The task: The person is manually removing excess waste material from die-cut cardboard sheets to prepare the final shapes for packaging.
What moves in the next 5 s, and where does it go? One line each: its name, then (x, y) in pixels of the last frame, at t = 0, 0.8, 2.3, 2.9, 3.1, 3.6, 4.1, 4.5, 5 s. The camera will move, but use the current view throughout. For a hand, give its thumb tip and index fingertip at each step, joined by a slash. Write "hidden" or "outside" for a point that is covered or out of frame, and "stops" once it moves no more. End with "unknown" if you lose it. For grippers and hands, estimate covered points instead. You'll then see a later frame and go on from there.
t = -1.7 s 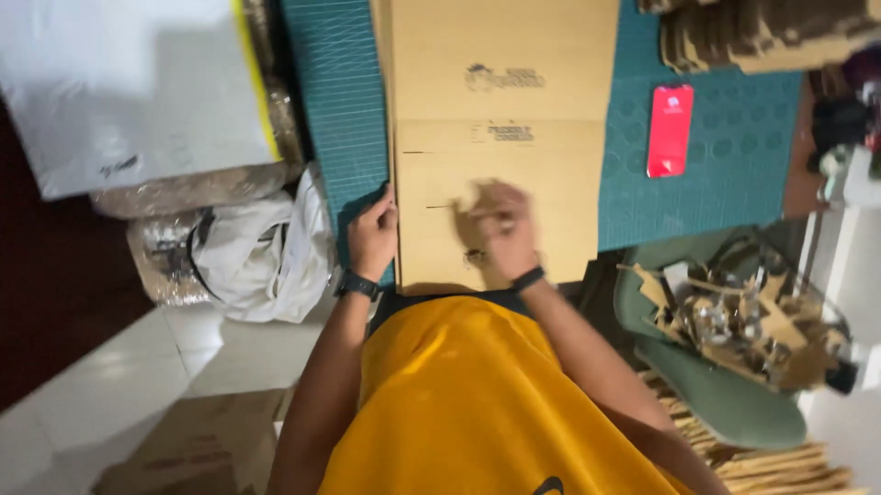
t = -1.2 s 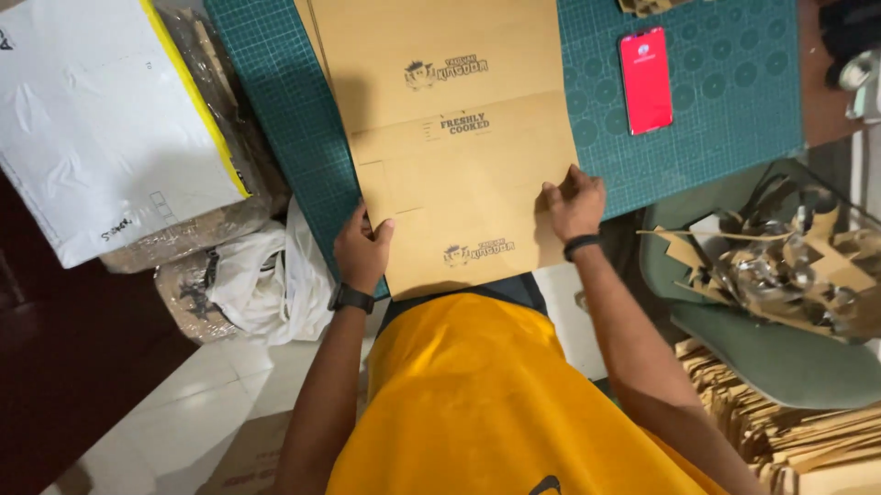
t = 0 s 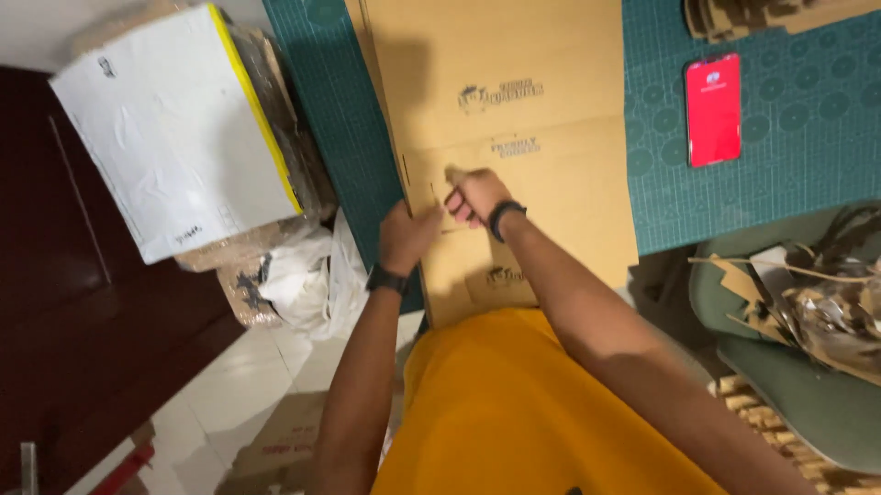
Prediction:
large printed brown cardboard sheets: (509, 135) (511, 139) (506, 151) (522, 144) (520, 146) (519, 142) (502, 176) (491, 219) (494, 227)
die-cut cardboard box blank: (523, 213) (523, 213) (523, 213) (523, 213) (523, 213) (523, 213) (523, 213) (523, 213) (539, 227)
left hand: (447, 206)/(429, 217) (440, 239)/(419, 237) (464, 297)/(435, 306) (514, 285)/(507, 290) (513, 288)/(510, 293) (509, 307)/(500, 305) (549, 313)/(505, 306) (526, 294)/(514, 292) (521, 278)/(520, 269)
right hand: (441, 178)/(447, 206) (451, 191)/(458, 219) (473, 283)/(486, 292) (536, 262)/(545, 271) (530, 287)/(546, 285) (542, 309)/(520, 280) (559, 302)/(515, 281) (565, 307)/(519, 297) (571, 304)/(527, 288)

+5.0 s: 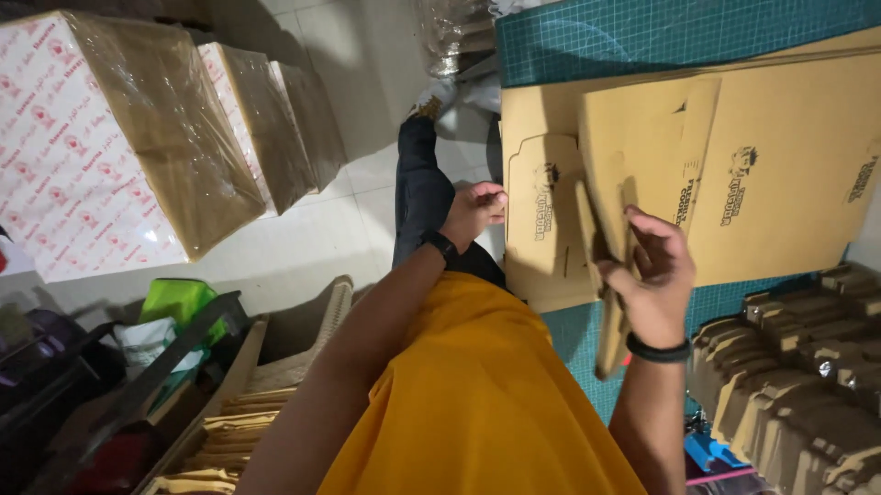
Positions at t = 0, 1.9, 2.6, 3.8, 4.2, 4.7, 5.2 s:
large printed brown cardboard sheets: (695, 179) (711, 176) outside (696, 182) (690, 188) (690, 180) (698, 177)
die-cut cardboard box blank: (578, 213) (402, 94) (748, 228) hidden hidden hidden hidden
left hand: (507, 193)/(505, 190) (334, 224)/(309, 163) (542, 297)/(520, 172) (476, 160)/(512, 99) (482, 125)/(526, 69) (480, 101)/(519, 58) (600, 92)/(590, 60)
right hand: (602, 266)/(632, 220) (658, 272)/(680, 251) (747, 395)/(721, 320) (818, 464)/(834, 461) (521, 303)/(555, 297) (539, 277)/(573, 274) (538, 279)/(545, 300)

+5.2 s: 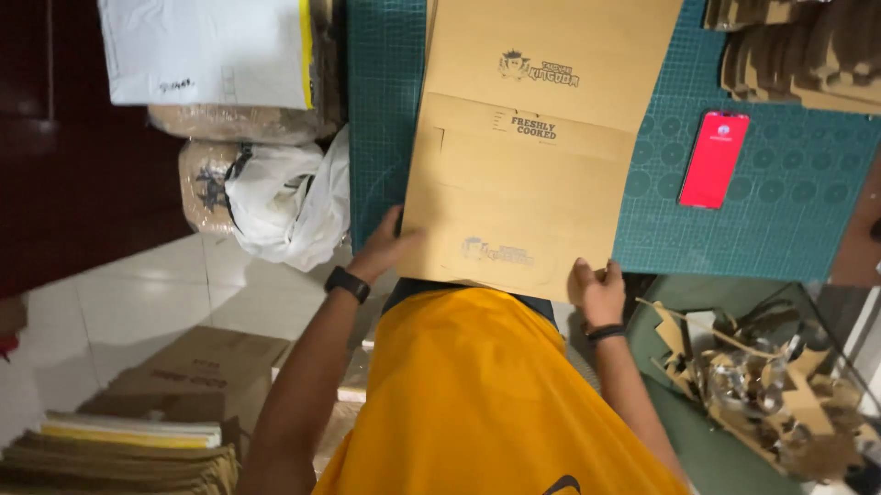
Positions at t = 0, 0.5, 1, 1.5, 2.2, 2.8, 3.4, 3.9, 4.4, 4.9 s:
left hand: (423, 229)/(407, 208) (429, 188)/(414, 190) (442, 171)/(424, 175) (436, 192)/(415, 194) (447, 234)/(433, 222) (444, 209)/(442, 223) (437, 211)/(435, 218) (434, 200)/(419, 210) (430, 204)/(414, 206) (427, 201)/(408, 197)
right hand: (584, 261)/(615, 253) (574, 232)/(582, 220) (443, 181)/(447, 182) (462, 176)/(458, 191) (463, 248)/(468, 248) (457, 236)/(466, 242) (456, 232)/(468, 229) (431, 194)/(448, 203) (442, 204)/(449, 208) (455, 207)/(459, 212)

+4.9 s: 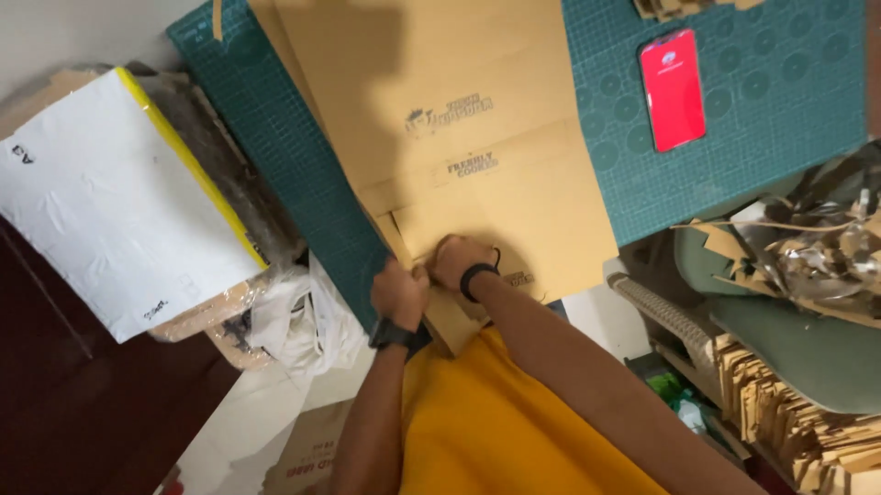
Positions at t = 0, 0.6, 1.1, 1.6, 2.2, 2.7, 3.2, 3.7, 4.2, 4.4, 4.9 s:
large printed brown cardboard sheets: (463, 151) (457, 139) (471, 153) (454, 144) (459, 148) (466, 146) (470, 149) (484, 155) (468, 146) (469, 142) (467, 151)
left hand: (419, 270)/(401, 273) (423, 275)/(400, 269) (428, 273)/(418, 262) (548, 291)/(572, 215) (551, 280)/(546, 204) (537, 271)/(535, 196) (546, 267)/(541, 187) (578, 252)/(546, 192) (529, 281)/(540, 196) (545, 219)/(529, 159) (579, 231)/(544, 146)
right hand: (445, 271)/(451, 269) (437, 264)/(448, 239) (611, 269)/(589, 279) (606, 263)/(589, 273) (601, 266)/(588, 273) (600, 246)/(576, 247) (601, 252)/(549, 247) (630, 240)/(572, 249) (590, 229)/(583, 220) (582, 206)/(580, 210) (579, 218)/(581, 219)

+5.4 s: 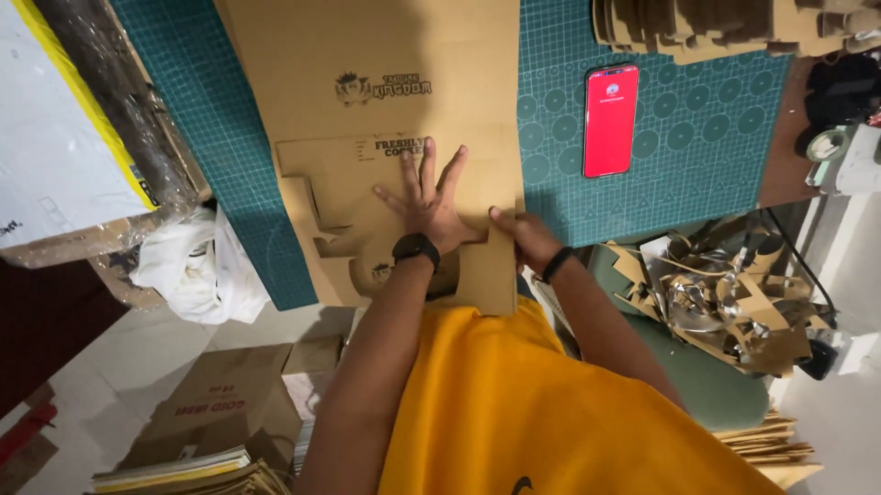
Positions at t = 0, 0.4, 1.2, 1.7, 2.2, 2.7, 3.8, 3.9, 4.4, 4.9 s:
large printed brown cardboard sheets: (396, 131) (398, 139) (399, 139) (397, 136) (400, 133) (398, 133) (373, 179) (371, 200) (378, 245) (361, 248)
die-cut cardboard box blank: (405, 213) (405, 213) (405, 213) (405, 213) (405, 213) (405, 213) (405, 213) (405, 213) (411, 240) (452, 280)
left hand: (486, 240)/(463, 152) (484, 222)/(464, 154) (484, 241)/(463, 157) (483, 239)/(465, 153) (462, 237)/(463, 153) (474, 226)/(468, 152) (418, 320)/(424, 309) (414, 315)/(417, 307) (418, 310)/(408, 289) (398, 275)/(392, 254)
right hand: (491, 214)/(496, 235) (478, 214)/(493, 237) (476, 218)/(491, 240) (480, 221)/(494, 245) (508, 191)/(494, 205) (520, 182)/(507, 210) (476, 283)/(482, 272) (458, 283)/(456, 276) (424, 300)/(431, 294) (487, 345)/(505, 324)

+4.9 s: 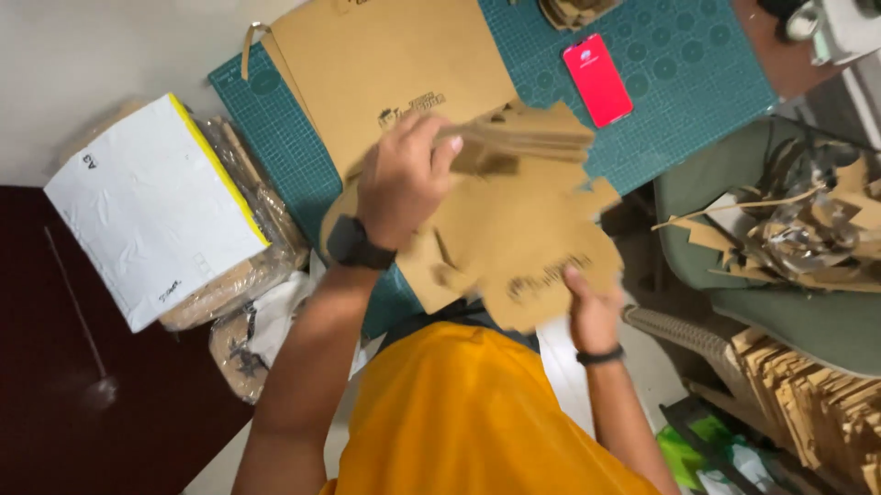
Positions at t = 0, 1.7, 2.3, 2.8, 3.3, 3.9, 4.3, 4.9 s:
left hand: (459, 144)/(451, 134) (401, 210)/(365, 212) (403, 235)/(402, 246) (394, 234)/(375, 220) (399, 228)/(371, 228) (395, 223)/(395, 210) (420, 232)/(411, 232) (368, 160)/(344, 165)
right hand: (572, 268)/(582, 249) (686, 129)/(675, 138) (615, 178)/(609, 181) (629, 202)/(623, 209) (626, 208)/(621, 214) (622, 212)/(614, 217) (608, 204)/(607, 208) (568, 220)/(584, 214)

